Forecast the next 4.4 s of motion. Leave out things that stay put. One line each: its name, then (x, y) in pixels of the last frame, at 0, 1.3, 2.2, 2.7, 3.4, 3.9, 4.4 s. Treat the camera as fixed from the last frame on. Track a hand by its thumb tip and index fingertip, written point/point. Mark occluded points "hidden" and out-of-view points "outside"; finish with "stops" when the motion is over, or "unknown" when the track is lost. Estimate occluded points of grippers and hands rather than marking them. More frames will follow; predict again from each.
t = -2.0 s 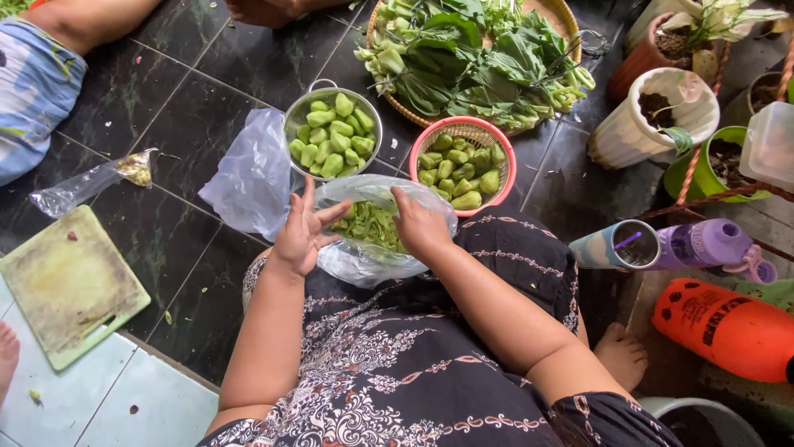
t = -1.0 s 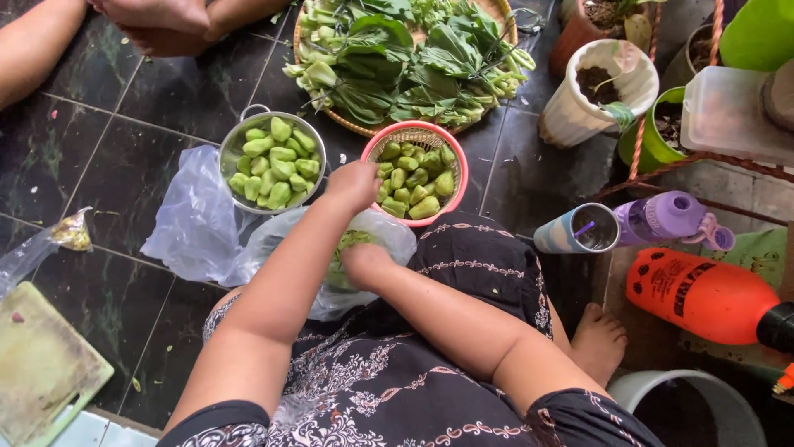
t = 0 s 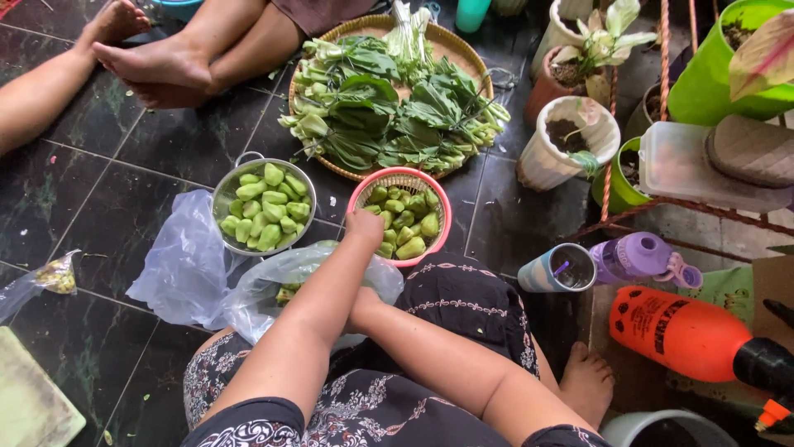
small paring knife: hidden hidden (290, 330) (287, 332) (288, 325) (285, 326) (277, 318)
left hand: (375, 224)/(375, 226) (281, 302)/(284, 281) (280, 307)/(274, 286) (280, 305)/(279, 291) (280, 303)/(280, 294) (281, 302)/(280, 296) (284, 307)/(281, 302)
right hand: (431, 305)/(430, 301) (350, 303)/(357, 295) (312, 332)/(290, 311) (309, 334)/(286, 317) (310, 328)/(286, 314) (306, 330)/(285, 313) (304, 326)/(283, 307)

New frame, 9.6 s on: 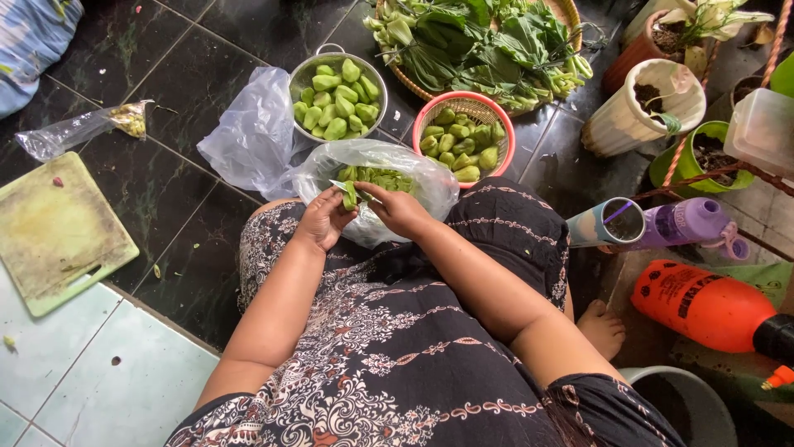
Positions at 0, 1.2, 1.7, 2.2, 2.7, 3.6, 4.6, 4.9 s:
small paring knife: (355, 190) (371, 185) (383, 182) (381, 186) (359, 204) (353, 202) stops
left hand: (339, 193)/(342, 189) (342, 196)/(350, 176) (341, 192)/(342, 173) (341, 190)/(340, 176) (339, 189)/(338, 179) (340, 190)/(338, 181) (347, 198)/(343, 185) (347, 198)/(344, 184)
right hand: (371, 204)/(358, 181) (383, 186)/(374, 172) (394, 184)/(387, 173) (387, 195)/(395, 190) (373, 213)/(362, 189) (371, 213)/(354, 193) (374, 212)/(358, 188) (374, 209)/(359, 184)

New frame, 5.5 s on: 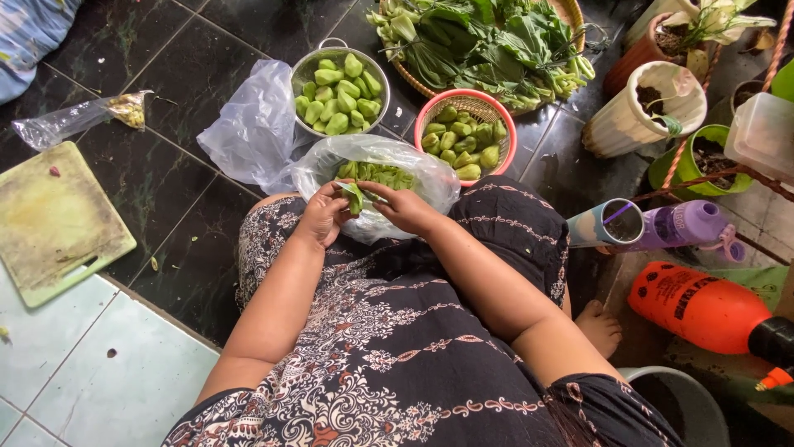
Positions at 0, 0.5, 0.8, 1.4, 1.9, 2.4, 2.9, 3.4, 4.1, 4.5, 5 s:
small paring knife: (356, 190) (360, 189) (361, 189) (379, 186) (376, 182) (347, 207) (346, 205) (343, 203) (343, 197) (343, 195) (344, 190)
left hand: (350, 199)/(350, 180) (350, 200)/(351, 181) (349, 200)/(351, 181) (343, 192)/(344, 177) (342, 188)/(341, 176) (337, 185)/(335, 177) (337, 184)/(337, 178) (338, 185)/(337, 178) (344, 193)/(341, 182) stops
right hand: (376, 205)/(359, 183) (377, 203)/(362, 183) (376, 201)/(362, 185) (388, 197)/(375, 173) (396, 201)/(390, 173) (369, 219)/(357, 192) (370, 215)/(355, 189) (368, 214)/(352, 191) (371, 210)/(354, 188) (370, 210)/(355, 185) (370, 209)/(356, 181)

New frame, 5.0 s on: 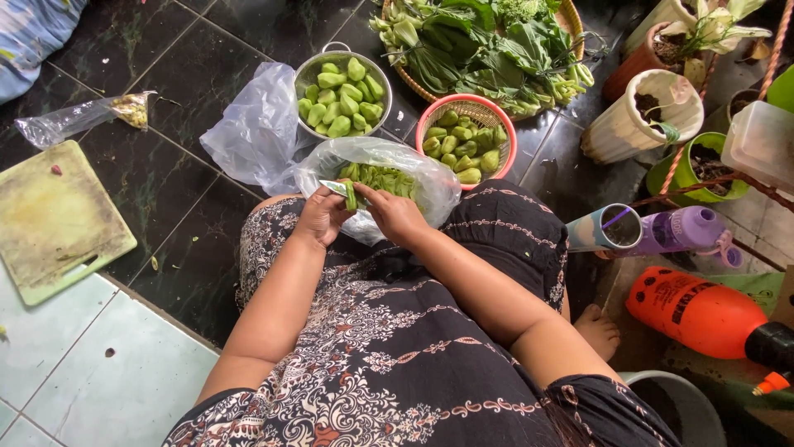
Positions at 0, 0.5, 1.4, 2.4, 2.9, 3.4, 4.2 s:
small paring knife: (344, 190) (345, 192) (366, 184) (351, 204) (348, 200) (350, 197) (349, 190)
left hand: (345, 197)/(345, 180) (355, 203)/(349, 172) (355, 210)/(355, 184) (339, 189)/(340, 178) (340, 189)/(338, 181) (347, 199)/(342, 182) (348, 199)/(347, 181)

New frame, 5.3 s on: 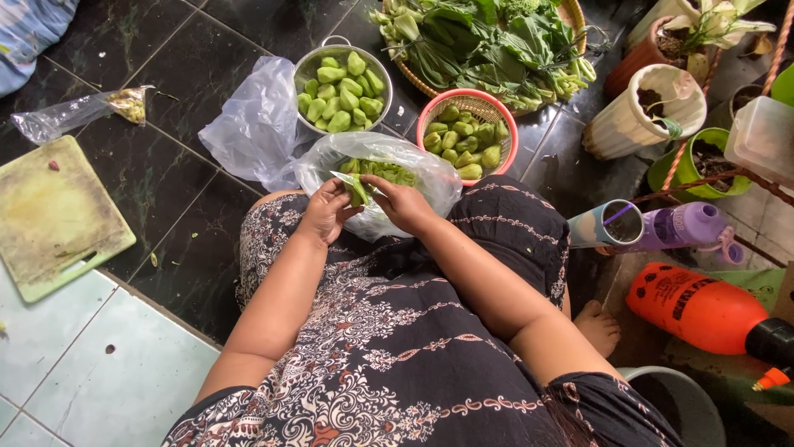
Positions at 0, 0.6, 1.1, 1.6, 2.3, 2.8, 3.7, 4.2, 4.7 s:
small paring knife: (355, 183) (381, 180) (383, 179) (386, 178) (355, 197) (353, 196) (351, 190) (351, 186) (360, 176)
left hand: (352, 194)/(350, 179) (350, 190)/(350, 173) (348, 193)/(346, 172) (346, 188)/(344, 172) (341, 182)/(342, 173) (343, 183)/(342, 175) (351, 195)/(348, 179) (352, 196)/(350, 174) (359, 199)/(357, 180)
right hand: (376, 199)/(364, 176) (386, 187)/(372, 163) (394, 187)/(375, 166) (393, 186)/(385, 171) (375, 208)/(358, 184) (373, 207)/(357, 185) (376, 204)/(361, 179) (375, 204)/(360, 178) (378, 193)/(364, 170)

